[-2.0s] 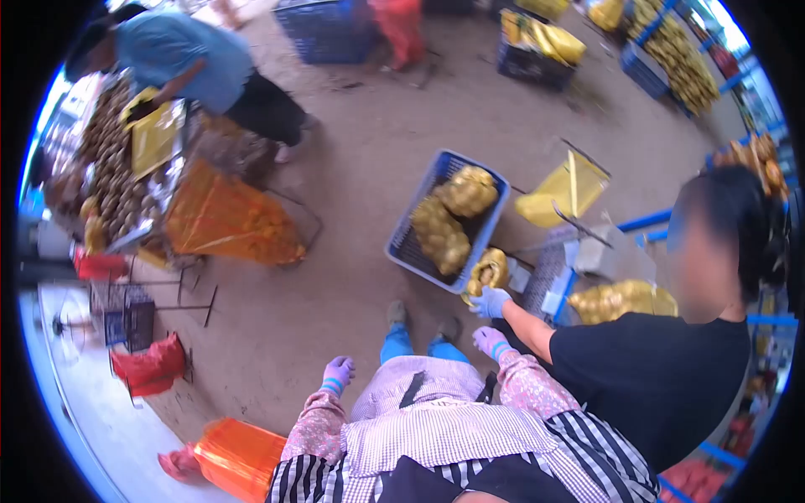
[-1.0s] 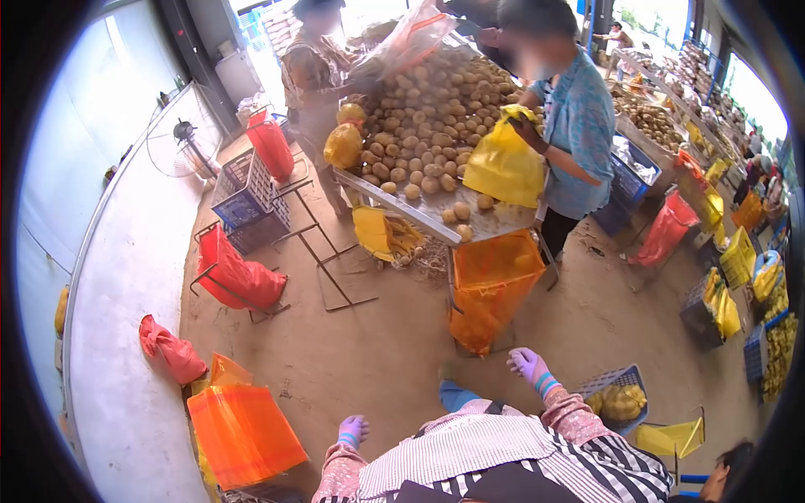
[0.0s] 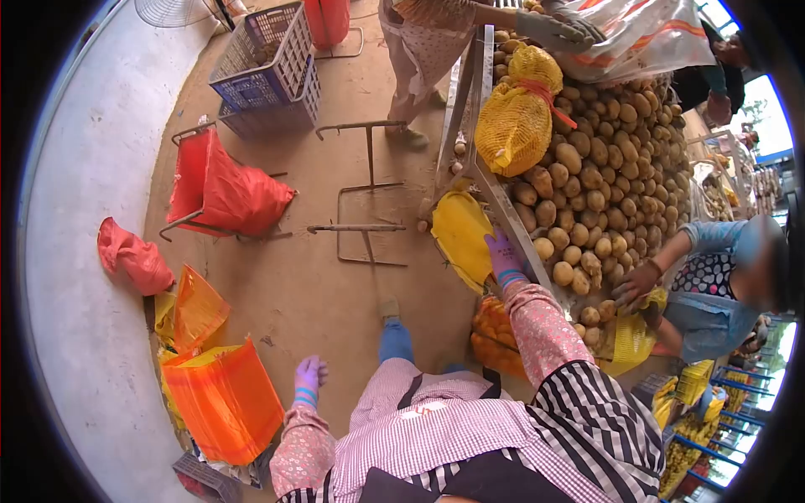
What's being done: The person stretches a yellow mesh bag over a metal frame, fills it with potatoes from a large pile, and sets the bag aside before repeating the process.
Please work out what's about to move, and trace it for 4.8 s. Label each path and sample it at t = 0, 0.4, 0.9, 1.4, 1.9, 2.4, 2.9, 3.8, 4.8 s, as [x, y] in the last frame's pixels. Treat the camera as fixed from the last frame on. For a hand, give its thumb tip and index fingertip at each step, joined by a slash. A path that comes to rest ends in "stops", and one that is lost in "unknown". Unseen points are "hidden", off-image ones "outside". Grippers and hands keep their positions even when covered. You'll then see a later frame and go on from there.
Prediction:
empty yellow mesh bag: [462, 236] [462, 236] [466, 232] [459, 228] [424, 244] [271, 365] [280, 346] [225, 376] [252, 346]
left hand: [316, 357]/[317, 357] [354, 306]/[356, 305] [452, 254]/[448, 251] [430, 223]/[429, 214] [353, 240]/[360, 230] [258, 371]/[269, 346] [231, 353]/[235, 333] [203, 374]/[205, 352] [222, 362]/[236, 349]
right hand: [490, 251]/[486, 237] [488, 251]/[489, 245] [485, 233]/[488, 232] [485, 253]/[497, 235] [488, 250]/[499, 234] [431, 267]/[439, 229] [253, 377]/[237, 370] [233, 437]/[210, 422] [245, 345]/[252, 343]

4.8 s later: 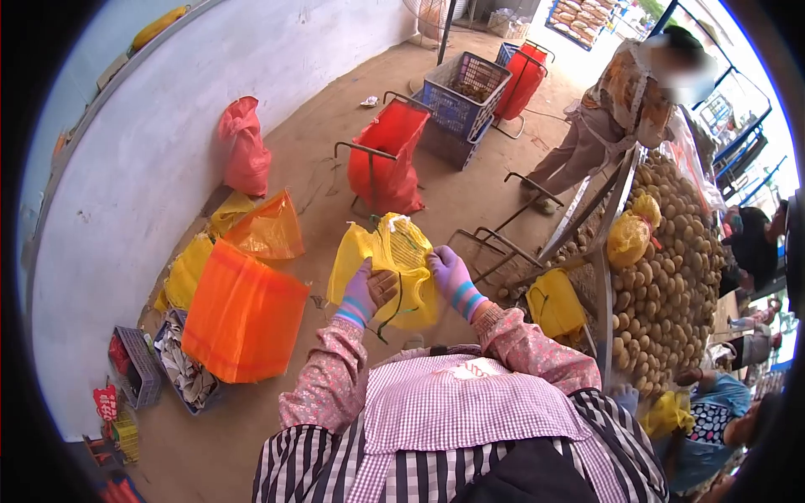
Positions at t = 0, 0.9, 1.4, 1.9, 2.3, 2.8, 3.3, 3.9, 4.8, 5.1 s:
empty yellow mesh bag: [387, 270] [384, 305] [396, 287] [412, 278] [436, 223] [495, 201] [514, 251] [513, 246] [511, 235] [509, 231]
left hand: [363, 260]/[379, 261] [402, 274]/[406, 257] [376, 302]/[376, 293] [423, 240]/[420, 227] [460, 173]/[462, 166] [524, 169]/[529, 161] [519, 208]/[524, 207] [511, 190]/[509, 189] [506, 201]/[502, 200] [503, 205]/[498, 204]
right hand: [427, 254]/[426, 259] [414, 259]/[417, 254] [453, 246]/[456, 244] [452, 233]/[454, 229] [470, 190]/[471, 188] [533, 192]/[532, 189] [552, 238]/[550, 229] [559, 221]/[561, 215] [549, 229]/[550, 228] [544, 235]/[550, 235]

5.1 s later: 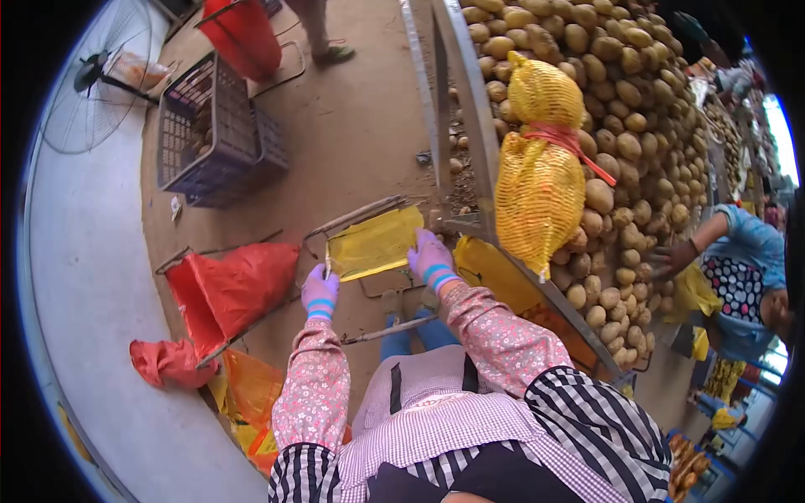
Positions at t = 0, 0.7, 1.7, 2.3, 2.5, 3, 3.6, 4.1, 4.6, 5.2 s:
empty yellow mesh bag: [375, 244] [377, 261] [385, 271] [377, 268] [394, 265] stops
left hand: [333, 274]/[329, 269] [335, 291]/[333, 279] [352, 300]/[352, 296] [341, 289]/[327, 277] [404, 305]/[394, 287] [487, 320]/[486, 301] [629, 241]/[650, 207] [617, 295]/[634, 278] [606, 256]/[621, 240] [605, 262]/[620, 248]
right hand: [409, 248]/[417, 229] [415, 265]/[423, 253] [419, 273]/[418, 278] [560, 277]/[574, 263] [564, 256]/[566, 237] [642, 273]/[644, 259] [623, 328]/[635, 320] [623, 328]/[633, 320] [666, 213]/[682, 198] [637, 199]/[642, 181]

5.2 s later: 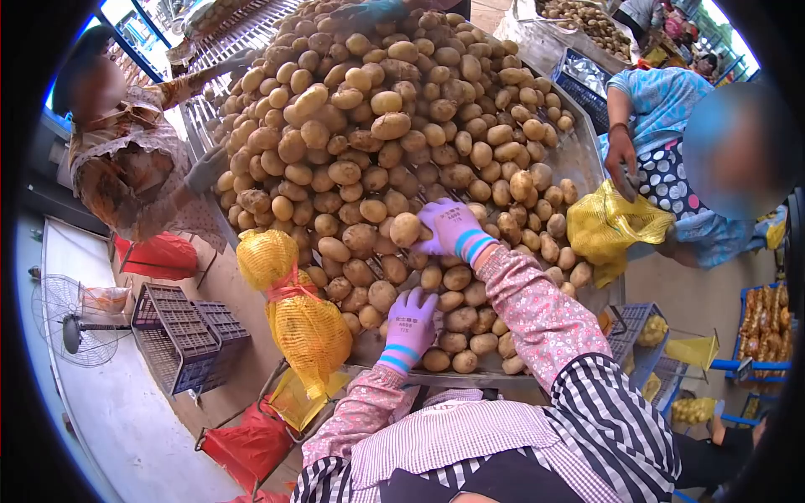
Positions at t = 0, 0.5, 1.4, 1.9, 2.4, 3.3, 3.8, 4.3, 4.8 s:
pale oval potato: hidden [433, 322] [401, 347] [402, 370] [384, 386] [381, 388] [402, 385] [434, 384] [431, 391]
yellow oval potato: [405, 229] [474, 272] [398, 317] [381, 341] [358, 360] [357, 363] [378, 359] [416, 349] [415, 354]
oblong potato: hidden hidden [444, 244] [416, 339] [391, 355] [390, 361] [412, 359] [450, 359] [449, 368]
blemished potato: hidden hidden hidden hidden hidden [363, 272] [396, 312] [452, 329] [452, 336]
left hand: [429, 319]/[436, 297] [424, 313]/[434, 299] [375, 317]/[402, 305] [357, 342]/[393, 321] [335, 363]/[366, 340] [333, 362]/[367, 346] [354, 359]/[388, 342] [390, 346]/[432, 331] [390, 349]/[435, 340]
right hand: [414, 244]/[417, 215] [461, 284]/[478, 259] [441, 257]/[452, 232] [353, 273]/[344, 243] [371, 307]/[358, 284] [375, 280]/[366, 257] [392, 329]/[386, 295] [449, 306]/[454, 304] [438, 311]/[442, 313]

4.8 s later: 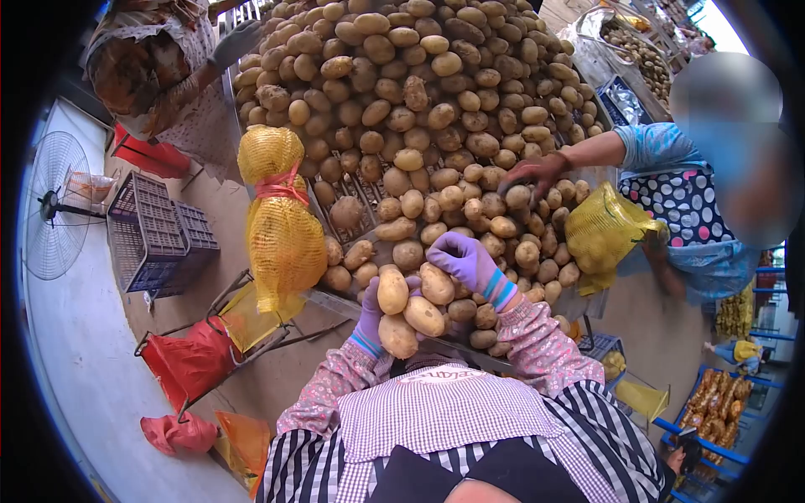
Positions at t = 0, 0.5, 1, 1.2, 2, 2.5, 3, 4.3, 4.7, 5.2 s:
stuffed yellow mesh bag with red tie: [280, 223] [280, 223] [280, 223] [280, 223] [281, 212] [234, 239] [237, 278] [285, 220] [287, 197] [286, 203]
pale oval potato: [398, 336] [364, 353] [254, 385] [245, 365] hidden hidden hidden hidden hidden hidden
yellow oval potato: [392, 290] [359, 310] [231, 358] [223, 345] hidden hidden hidden hidden hidden hidden
oblong potato: [424, 316] [390, 336] [257, 362] [243, 342] hidden hidden hidden hidden hidden hidden
blemished potato: [435, 283] [404, 302] [249, 334] [235, 322] hidden hidden hidden hidden hidden hidden
round brown potato: [347, 213] [340, 221] [275, 309] [237, 337] hidden hidden hidden hidden hidden hidden
left hand: [367, 278]/[418, 281] [339, 296]/[384, 300] [219, 356]/[240, 340] [208, 347]/[225, 329] [277, 276]/[248, 235] [213, 273]/[199, 240] [209, 314]/[196, 281] [277, 240]/[282, 205] [279, 196]/[282, 175] [281, 209]/[285, 187]
right hand: [430, 252]/[432, 256] [366, 234]/[348, 206] [265, 319]/[265, 283] [232, 350]/[231, 319] [390, 259]/[391, 236] [313, 277]/[300, 244] [289, 198]/[282, 180] [337, 245]/[340, 218] [341, 222]/[352, 202] [323, 161]/[325, 149]

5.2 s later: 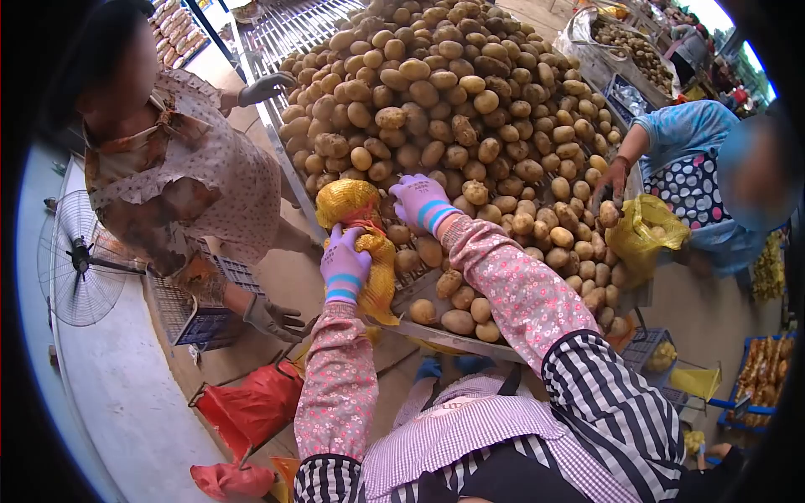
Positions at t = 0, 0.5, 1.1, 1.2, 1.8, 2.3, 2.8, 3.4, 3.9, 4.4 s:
small potato: hidden hidden hidden hidden [462, 263] [421, 318] [431, 308] [438, 315] [442, 324] [446, 326]
small potato: hidden hidden hidden [477, 252] [487, 256] [437, 334] [446, 324] [455, 326] [460, 333] [463, 337]
small potato: hidden hidden hidden hidden hidden hidden [456, 302] [457, 304] [461, 312] [466, 316]
smooth oval potato: hidden hidden hidden hidden hidden hidden hidden [467, 259] [467, 293] [474, 300]
left hand: [360, 251]/[361, 230] [356, 251]/[356, 231] [362, 249]/[361, 231] [364, 251]/[362, 231] [460, 290]/[455, 260] [405, 305]/[435, 301] [414, 293]/[451, 279] [427, 295]/[459, 281] [441, 305]/[461, 284] [440, 301]/[470, 284]
right hand: [397, 202]/[394, 191] [393, 217]/[389, 212] [464, 252]/[461, 230] [474, 262]/[473, 237] [489, 257]/[485, 241] [457, 245]/[452, 234] [481, 263]/[471, 252] [470, 271]/[462, 252] [466, 268]/[463, 251] [492, 263]/[490, 247]

